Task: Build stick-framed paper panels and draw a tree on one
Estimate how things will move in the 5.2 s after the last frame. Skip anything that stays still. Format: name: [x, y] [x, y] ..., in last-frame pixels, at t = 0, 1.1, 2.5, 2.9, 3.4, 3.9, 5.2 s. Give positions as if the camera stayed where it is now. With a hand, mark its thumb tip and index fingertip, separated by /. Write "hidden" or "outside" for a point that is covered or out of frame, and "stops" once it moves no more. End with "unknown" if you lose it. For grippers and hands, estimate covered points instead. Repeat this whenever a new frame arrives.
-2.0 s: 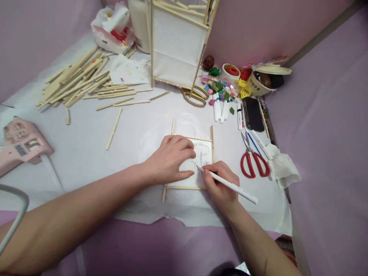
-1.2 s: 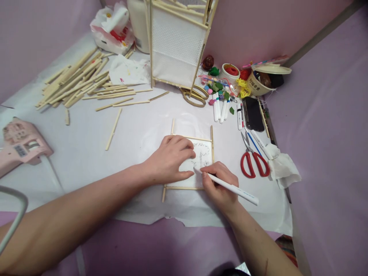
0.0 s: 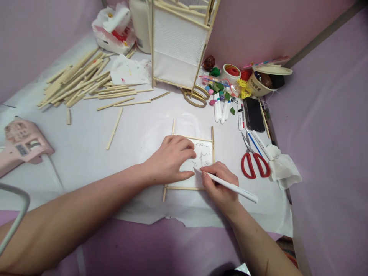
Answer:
white marker pen: [226, 184] [227, 184] [223, 183] [227, 184] [238, 189] [230, 184] [246, 186]
right hand: [205, 172]/[200, 173] [206, 171]/[201, 174] [201, 173]/[199, 172] [204, 172]/[200, 175] [213, 173]/[208, 175] [209, 173]/[204, 176] [219, 173]/[215, 172]

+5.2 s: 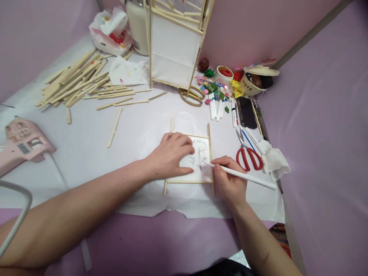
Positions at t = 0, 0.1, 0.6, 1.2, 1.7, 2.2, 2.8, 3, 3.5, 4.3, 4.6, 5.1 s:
left hand: [192, 170]/[192, 155] [192, 170]/[191, 155] [192, 170]/[191, 155] [174, 128]/[175, 141] [168, 137]/[176, 124] [169, 133]/[174, 118] stops
right hand: [215, 165]/[212, 165] [216, 167]/[215, 169] [220, 167]/[214, 166] [227, 161]/[224, 154] [226, 158]/[221, 154] [226, 159]/[220, 154] stops

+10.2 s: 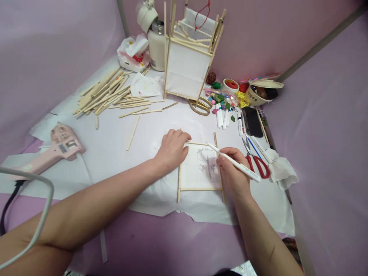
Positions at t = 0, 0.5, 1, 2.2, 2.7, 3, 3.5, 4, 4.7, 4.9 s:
white marker pen: [233, 162] [221, 162] [219, 162] [239, 155] [240, 156] [240, 156] [239, 156] [240, 157] [233, 157] [231, 159]
right hand: [221, 156]/[222, 154] [210, 158]/[205, 156] [208, 158]/[204, 157] [236, 146]/[228, 152] [239, 145]/[228, 152] [239, 145]/[228, 152] [238, 146]/[227, 152] [237, 146]/[227, 152] [227, 149]/[222, 153] [224, 151]/[219, 153]

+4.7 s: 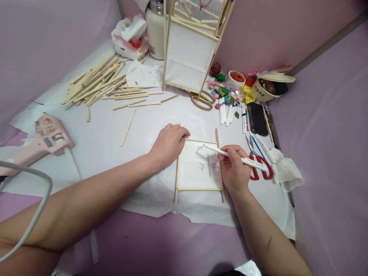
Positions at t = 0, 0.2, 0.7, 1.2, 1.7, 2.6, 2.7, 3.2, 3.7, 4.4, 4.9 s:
white marker pen: [235, 157] [234, 159] [230, 158] [223, 162] [218, 162] [213, 161] [213, 161] [213, 162] [221, 167] [219, 165] [215, 163]
right hand: [229, 148]/[223, 152] [226, 151]/[220, 152] [221, 151]/[218, 151] [215, 154]/[209, 158] [211, 156]/[205, 158] [205, 157]/[200, 156] [205, 158]/[200, 156] [205, 159]/[199, 157] [212, 160]/[206, 169] [211, 159]/[203, 164] [208, 158]/[201, 159]

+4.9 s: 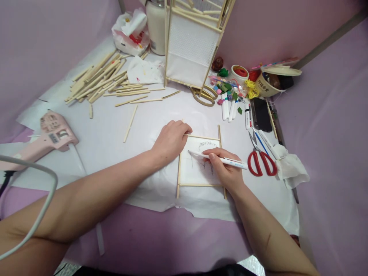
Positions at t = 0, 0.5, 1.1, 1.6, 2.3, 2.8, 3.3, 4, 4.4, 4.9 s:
white marker pen: [218, 159] [221, 160] [221, 159] [217, 156] [220, 158] [231, 159] [221, 147] [218, 151] [225, 153] [225, 157]
right hand: [211, 154]/[204, 155] [213, 154]/[206, 159] [213, 154]/[206, 158] [206, 151]/[202, 155] [211, 151]/[205, 156] [222, 150]/[213, 156] [204, 147]/[205, 148] [202, 152]/[202, 153] [208, 151]/[205, 153] [207, 153]/[203, 153]

